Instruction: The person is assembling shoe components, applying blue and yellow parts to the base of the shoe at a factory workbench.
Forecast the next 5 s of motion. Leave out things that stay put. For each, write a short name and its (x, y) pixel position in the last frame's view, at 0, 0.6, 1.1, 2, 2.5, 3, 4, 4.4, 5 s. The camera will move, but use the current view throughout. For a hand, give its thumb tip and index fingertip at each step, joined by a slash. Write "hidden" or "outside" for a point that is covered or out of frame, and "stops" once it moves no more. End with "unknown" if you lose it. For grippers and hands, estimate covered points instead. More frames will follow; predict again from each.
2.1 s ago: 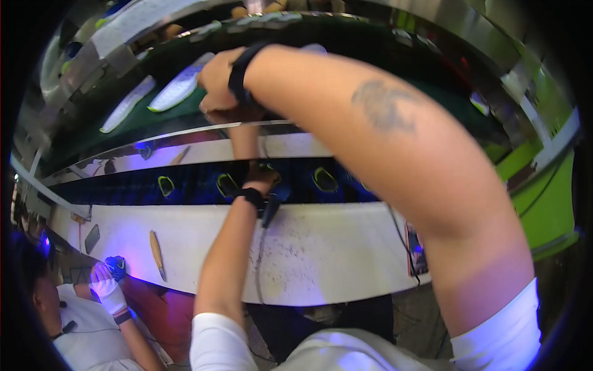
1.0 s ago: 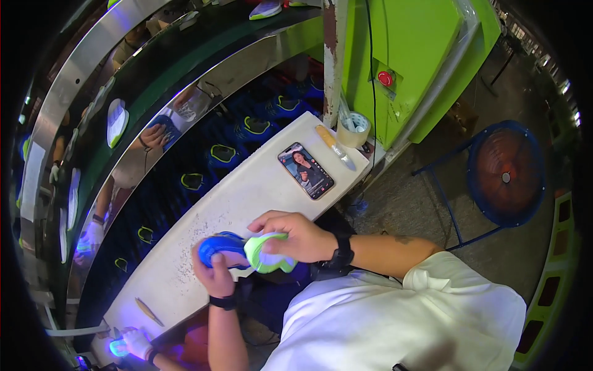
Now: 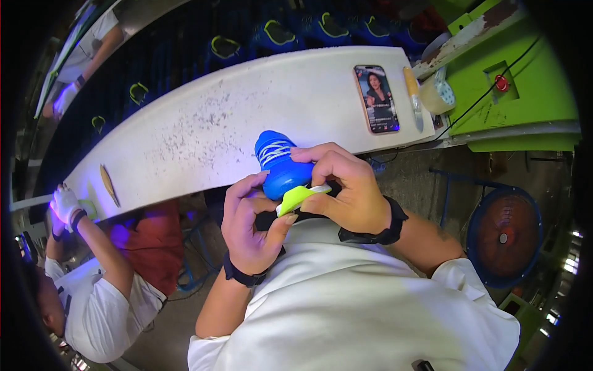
blue shoe upper on last: (282, 165) (286, 183) (290, 170) (312, 149) (319, 139) (252, 179) (258, 173) (254, 172) (224, 172)
white and lime shoe sole: (300, 197) (299, 223) (315, 201) (331, 174) (335, 160) (258, 204) (260, 205) (259, 201) (233, 196)
left hand: (291, 211)/(271, 204) (296, 231)/(274, 228) (305, 210)/(288, 210) (318, 183)/(303, 175) (323, 173)/(307, 163) (240, 224)/(213, 200) (253, 223)/(220, 188) (266, 218)/(231, 187) (227, 200)/(197, 181)
right hand: (301, 209)/(317, 184) (307, 238)/(327, 207) (320, 204)/(309, 158) (367, 124)/(342, 144) (343, 155)/(350, 121) (281, 216)/(279, 180) (267, 211)/(288, 189) (265, 200)/(283, 181) (239, 197)/(245, 177)

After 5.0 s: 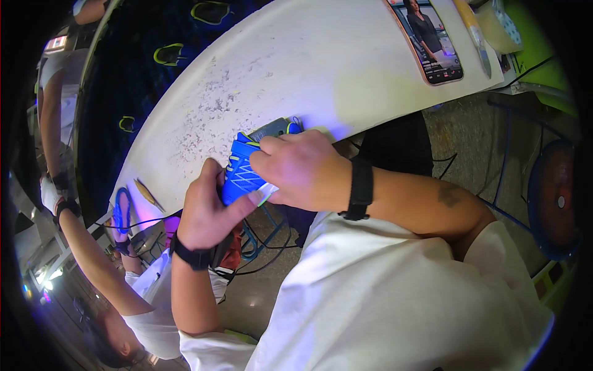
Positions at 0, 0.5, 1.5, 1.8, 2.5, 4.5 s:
blue shoe upper on last: (248, 167) (242, 138) (224, 145) (237, 123) (231, 152) hidden
white and lime shoe sole: (265, 193) (283, 124) (227, 107) (242, 86) (272, 166) hidden
left hand: (260, 198)/(222, 185) (286, 152)/(225, 103) (258, 154)/(221, 129) (270, 136)/(232, 105) (242, 199)/(213, 118) (175, 72)/(168, 54)
right hand: (274, 190)/(273, 170) (219, 94)/(218, 88) (215, 134)/(183, 79) (226, 130)/(190, 66) (283, 197)/(252, 95) unknown

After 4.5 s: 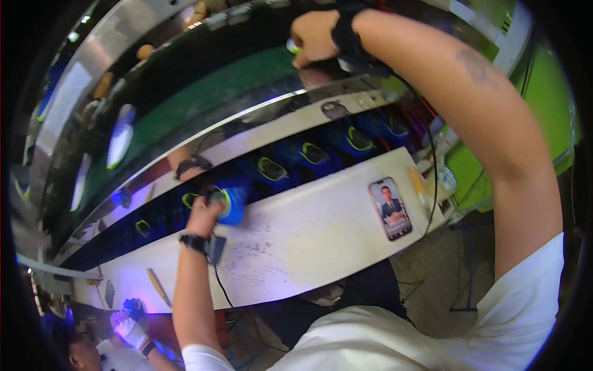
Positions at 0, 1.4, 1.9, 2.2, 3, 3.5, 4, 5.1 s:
blue shoe upper on last: (227, 204) (310, 275) (324, 286) (326, 295) (330, 296) (333, 288) (344, 271) (314, 298)
white and lime shoe sole: (294, 45) (330, 298) (338, 304) (341, 317) (345, 322) (354, 312) (362, 288) (314, 311)
left hand: (225, 206)/(219, 187) (308, 304)/(294, 293) (332, 316)/(316, 312) (338, 324)/(320, 323) (342, 326)/(323, 328) (349, 314)/(334, 318) (351, 294)/(341, 293) (331, 314)/(300, 295)
right hand: (301, 62)/(303, 46) (328, 298)/(331, 290) (341, 311)/(347, 295) (347, 322)/(355, 306) (351, 324)/(361, 306) (362, 304)/(342, 290) (384, 256)/(365, 267) (346, 310)/(313, 275)

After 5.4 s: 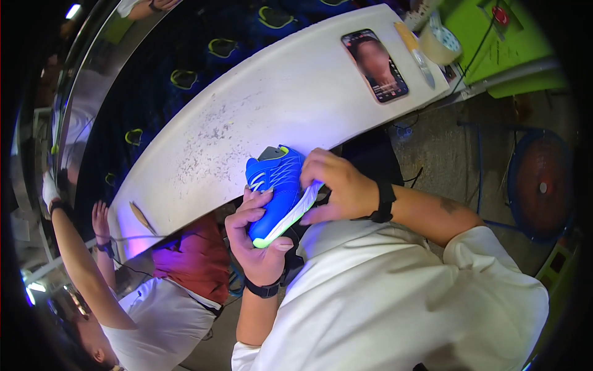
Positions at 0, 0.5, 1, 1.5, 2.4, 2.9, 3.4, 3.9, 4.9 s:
blue shoe upper on last: (276, 190) (284, 185) (281, 190) (265, 192) (253, 133) (215, 161) (233, 177) (237, 175) (237, 180)
white and lime shoe sole: (293, 215) (299, 219) (300, 226) (278, 213) (283, 119) (230, 140) (256, 135) (245, 149) (246, 203)
left hand: (294, 244)/(257, 212) (300, 255)/(272, 213) (317, 257)/(281, 219) (282, 231)/(251, 211) (277, 151)/(232, 118) (256, 175)/(223, 147) (241, 190)/(219, 172) (272, 181)/(234, 163) (223, 219)/(209, 183)
right hand: (307, 221)/(309, 188) (303, 215)/(315, 196) (305, 222)/(311, 193) (289, 204)/(295, 182) (264, 47)/(231, 90) (233, 177)/(205, 141) (262, 130)/(242, 95) (252, 176)/(205, 138) (269, 203)/(242, 145)

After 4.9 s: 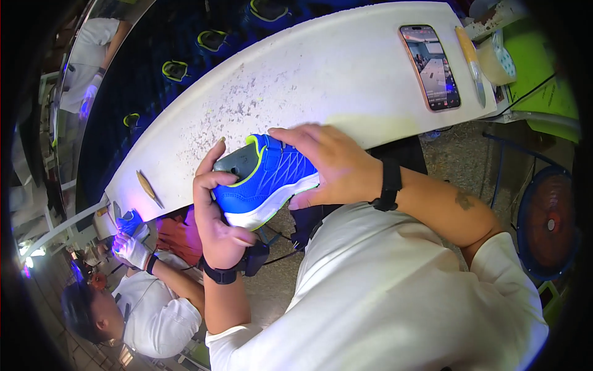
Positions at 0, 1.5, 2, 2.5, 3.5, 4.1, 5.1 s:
blue shoe upper on last: hidden (199, 54) (208, 40) (265, 132) (320, 151) (334, 175) (346, 188)
white and lime shoe sole: hidden hidden hidden hidden (329, 173) (354, 210) (378, 240)
left hand: (251, 226)/(233, 175) (206, 49)/(199, 54) (218, 39)/(208, 40) (225, 135)/(228, 121) (335, 159)/(312, 126) (347, 230)/(320, 223) (362, 240)/(331, 244)

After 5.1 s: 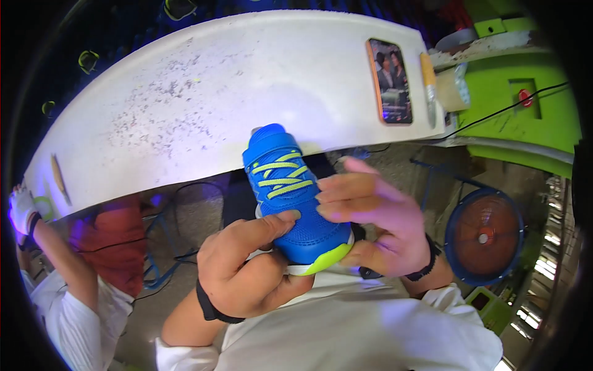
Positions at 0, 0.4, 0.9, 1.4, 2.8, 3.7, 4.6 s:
blue shoe upper on last: (292, 195) (313, 168) (335, 141) (286, 137) (239, 189) (244, 116) (168, 154)
white and lime shoe sole: (322, 260) (345, 222) (361, 174) (280, 191) (225, 244) (263, 162) (172, 139)
left hand: (310, 261)/(273, 266) (312, 226)/(297, 212) (325, 181)/(313, 166) (313, 216)/(261, 176) (258, 252)/(217, 219) (224, 211)/(167, 93) (223, 172)/(197, 117)
right hand: (339, 262)/(322, 207) (400, 176)/(341, 185) (374, 167)/(378, 135) (421, 194)/(325, 154) (258, 216)/(281, 190) (357, 93)/(301, 75) (198, 177)/(184, 123)

